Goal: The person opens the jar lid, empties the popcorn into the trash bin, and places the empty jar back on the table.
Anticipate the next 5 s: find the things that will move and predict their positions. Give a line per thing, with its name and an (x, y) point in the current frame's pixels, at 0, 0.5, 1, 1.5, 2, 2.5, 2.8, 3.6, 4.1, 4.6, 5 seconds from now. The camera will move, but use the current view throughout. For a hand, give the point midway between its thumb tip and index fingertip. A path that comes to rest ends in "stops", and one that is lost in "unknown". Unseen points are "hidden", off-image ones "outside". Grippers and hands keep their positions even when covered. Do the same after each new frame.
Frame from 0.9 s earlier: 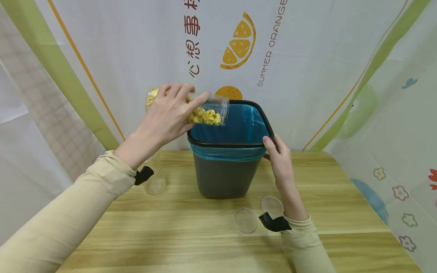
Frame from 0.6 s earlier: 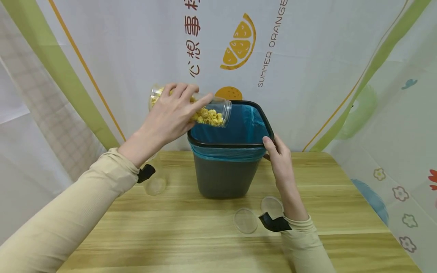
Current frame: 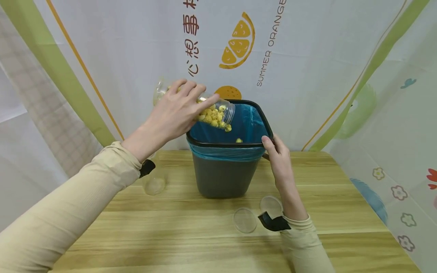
clear plastic jar: (195, 105) (198, 104) (202, 100) (205, 95) (211, 90) (213, 90) (212, 89) (200, 93) (190, 93) (180, 97) (176, 102)
left hand: (206, 102) (210, 102) (210, 100) (212, 101) (216, 100) (219, 100) (218, 99) (207, 96) (198, 91) (190, 94) (186, 99)

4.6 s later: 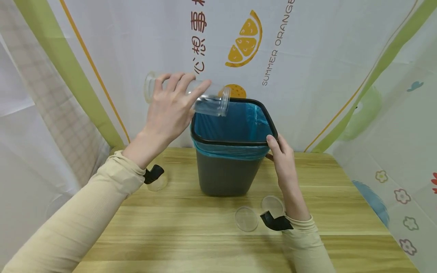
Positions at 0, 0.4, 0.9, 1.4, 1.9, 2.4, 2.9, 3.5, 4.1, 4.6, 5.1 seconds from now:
clear plastic jar: (187, 94) (182, 99) (178, 106) (174, 115) (171, 130) (171, 146) (175, 159) (178, 168) stops
left hand: (196, 91) (193, 96) (181, 104) (172, 113) (168, 130) (170, 147) (172, 158) (174, 166) (175, 169) stops

